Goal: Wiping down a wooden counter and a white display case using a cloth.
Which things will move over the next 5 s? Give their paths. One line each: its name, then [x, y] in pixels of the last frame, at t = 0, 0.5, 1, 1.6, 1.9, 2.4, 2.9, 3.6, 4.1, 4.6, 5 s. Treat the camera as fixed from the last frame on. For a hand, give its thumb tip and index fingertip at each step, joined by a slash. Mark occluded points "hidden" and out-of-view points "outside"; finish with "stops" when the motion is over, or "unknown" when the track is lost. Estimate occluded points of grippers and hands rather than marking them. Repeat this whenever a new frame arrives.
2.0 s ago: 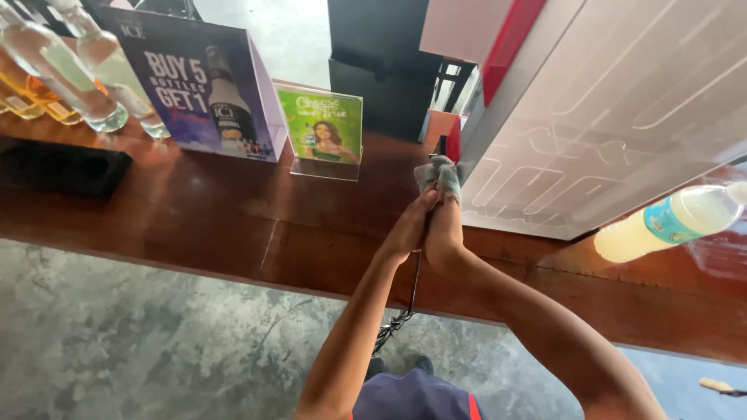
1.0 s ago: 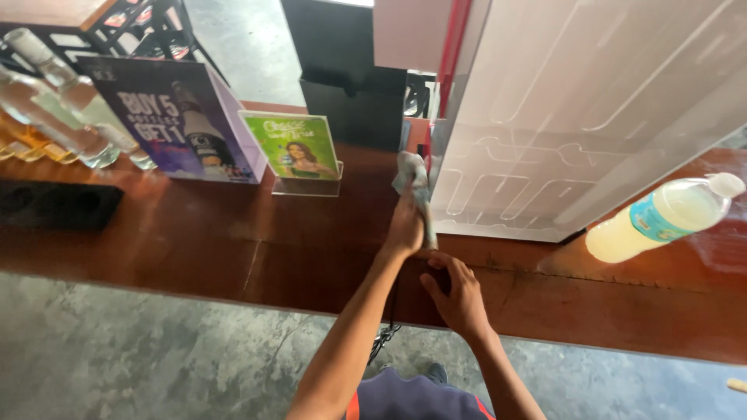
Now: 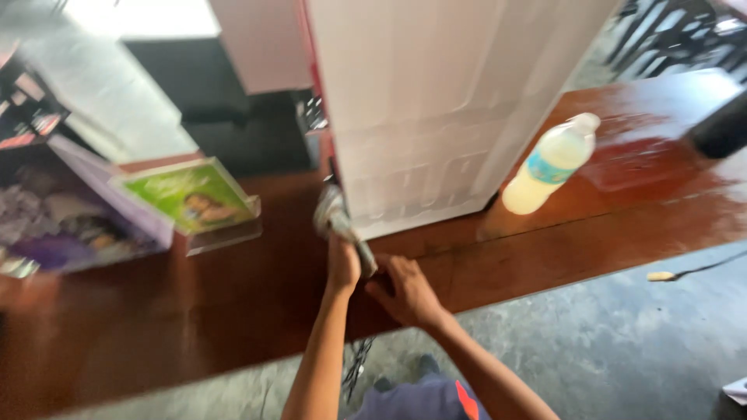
grey cleaning cloth: [337, 222] [345, 219] [350, 234] [359, 193] [387, 212] [407, 153] [402, 187] [372, 233] [424, 217] [466, 215] [476, 210]
left hand: [342, 223]/[349, 207] [336, 217]/[346, 204] [372, 242]/[372, 231] [407, 214]/[395, 193] [413, 236]/[401, 216] [427, 184]/[409, 162] [415, 209]/[403, 186] [393, 264]/[377, 237] [436, 243]/[424, 223] [476, 252]/[466, 227] [489, 256]/[488, 237]
right hand: [371, 286]/[375, 260] [378, 283]/[382, 257] [399, 259]/[401, 240] [462, 222]/[475, 199] [435, 217]/[442, 204] [458, 169]/[483, 145] [415, 225]/[417, 194] [405, 255]/[405, 222] [452, 228]/[453, 222] [498, 216]/[500, 209] [491, 223]/[493, 215]

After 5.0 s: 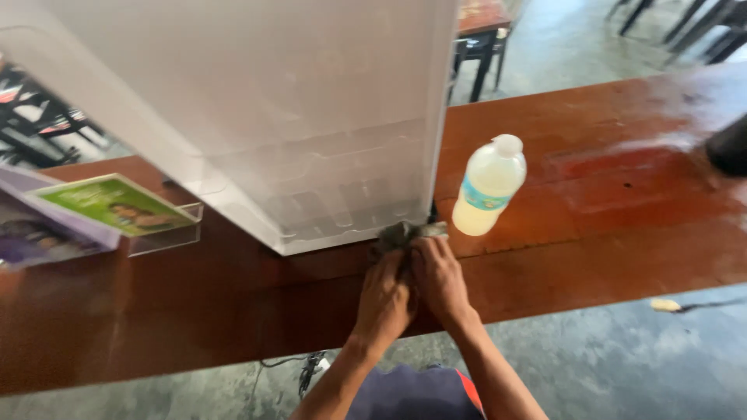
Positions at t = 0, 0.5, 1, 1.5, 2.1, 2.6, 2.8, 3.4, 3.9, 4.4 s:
grey cleaning cloth: [409, 236] [412, 246] [376, 267] [360, 275] [454, 261] [584, 260] [547, 270] [339, 299] [226, 295] [295, 293]
left hand: [419, 288]/[418, 267] [398, 272]/[400, 249] [347, 262]/[344, 258] [334, 309]/[330, 291] [491, 302]/[479, 253] [624, 303]/[618, 256] [575, 306]/[567, 261] [339, 341]/[327, 302] [238, 341]/[201, 305] [320, 337]/[290, 289]
right hand: [422, 251]/[425, 244] [428, 264]/[429, 242] [393, 249]/[402, 238] [347, 325]/[333, 288] [477, 294]/[479, 264] [609, 298]/[618, 262] [566, 304]/[569, 268] [337, 362]/[329, 304] [254, 350]/[228, 295] [317, 358]/[298, 290]

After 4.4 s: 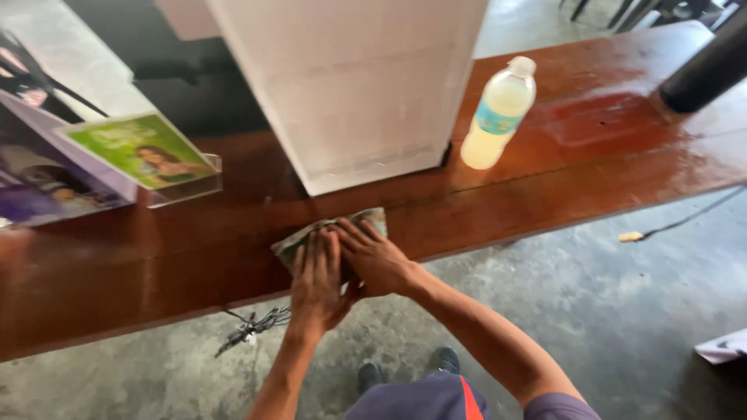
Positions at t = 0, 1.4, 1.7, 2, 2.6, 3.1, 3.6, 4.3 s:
grey cleaning cloth: [330, 238] [689, 159] [720, 154] [740, 148] outside outside outside outside
left hand: [356, 276]/[328, 231] [689, 188]/[697, 152] [714, 175]/[730, 145] [733, 167]/outside outside outside outside [744, 195]/outside
right hand: [354, 296]/[332, 236] [681, 174]/[692, 160] [711, 161]/[726, 153] [738, 154]/outside outside outside outside [729, 210]/[735, 204]

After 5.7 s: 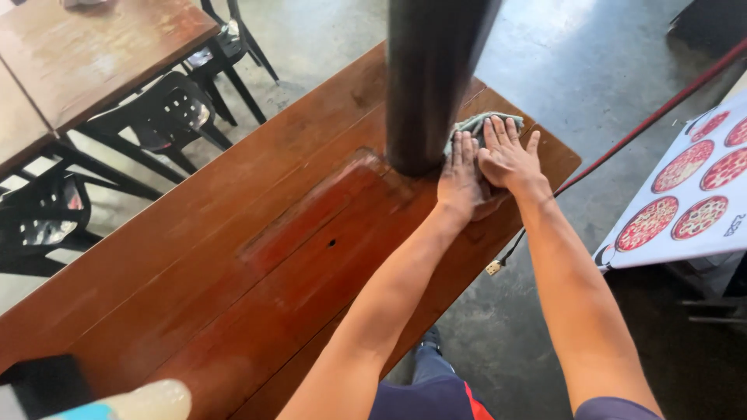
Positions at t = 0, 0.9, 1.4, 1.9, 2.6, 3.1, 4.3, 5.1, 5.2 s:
grey cleaning cloth: [481, 131] [476, 95] [447, 165] [372, 251] [317, 148] [296, 102] [310, 280] outside outside
left hand: [505, 188]/[475, 135] [510, 152]/[487, 105] [463, 241]/[457, 191] [405, 327]/[377, 279] [364, 205]/[317, 158] [331, 141]/[288, 102] [385, 344]/[311, 301] outside outside
right hand: [486, 146]/[492, 118] [453, 112]/[466, 113] [430, 190]/[437, 165] [365, 268]/[374, 242] [321, 163]/[324, 131] [293, 109]/[295, 79] [326, 290]/[311, 253] outside outside

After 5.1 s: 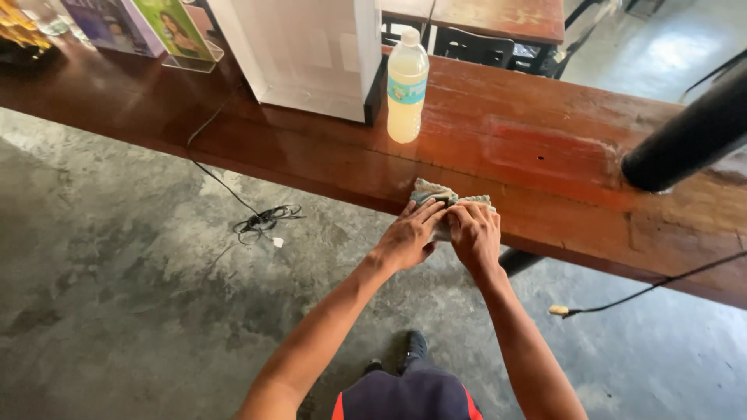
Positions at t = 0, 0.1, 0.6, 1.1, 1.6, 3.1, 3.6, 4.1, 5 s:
grey cleaning cloth: [449, 208] [448, 204] [437, 210] [365, 177] [307, 156] [255, 125] [251, 88] [288, 62] [234, 87]
plastic bottle with turquoise label: [406, 89] [406, 89] [406, 89] [406, 89] [401, 95] [276, 117] [240, 131] [252, 135] [248, 119]
left hand: [431, 244]/[443, 207] [432, 241]/[443, 204] [418, 201]/[421, 175] [349, 160]/[361, 150] [284, 145]/[300, 138] [245, 116]/[259, 118] [254, 94]/[260, 81] [292, 71]/[297, 58] [225, 105]/[241, 96]
right hand: [449, 217]/[449, 212] [447, 216]/[450, 207] [451, 187]/[447, 178] [389, 149]/[415, 122] [383, 101]/[424, 70] [255, 136]/[297, 111] [233, 137]/[273, 120] [243, 147]/[279, 131] [237, 138]/[277, 123]

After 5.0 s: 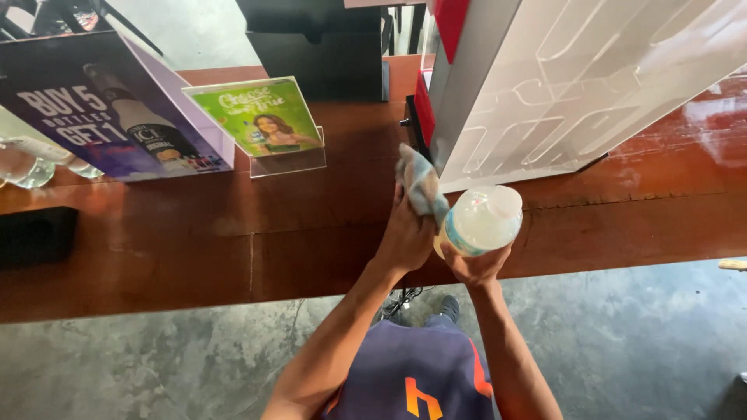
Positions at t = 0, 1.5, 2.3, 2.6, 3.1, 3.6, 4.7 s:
grey cleaning cloth: [420, 181] [301, 251] stops
plastic bottle with turquoise label: [476, 223] [344, 196] stops
black power cord with white plug: [400, 301] [400, 301] [411, 302] [430, 316] [467, 276] [448, 167] [404, 185]
white display case: [572, 87] [572, 87] [572, 87] [572, 87] [572, 87] [572, 87] [501, 31]
left hand: [429, 213]/[436, 189] [396, 326]/[385, 301] [422, 315]/[408, 300] [428, 329]/[420, 312] [482, 281]/[442, 271] [436, 156]/[407, 125] [403, 150]/[381, 121]
right hand: [443, 244]/[495, 207] [477, 306]/[482, 306] [502, 288]/[503, 282] [543, 280]/[540, 270] [675, 174]/[673, 165] [728, 82]/[688, 48] [621, 108]/[576, 101]

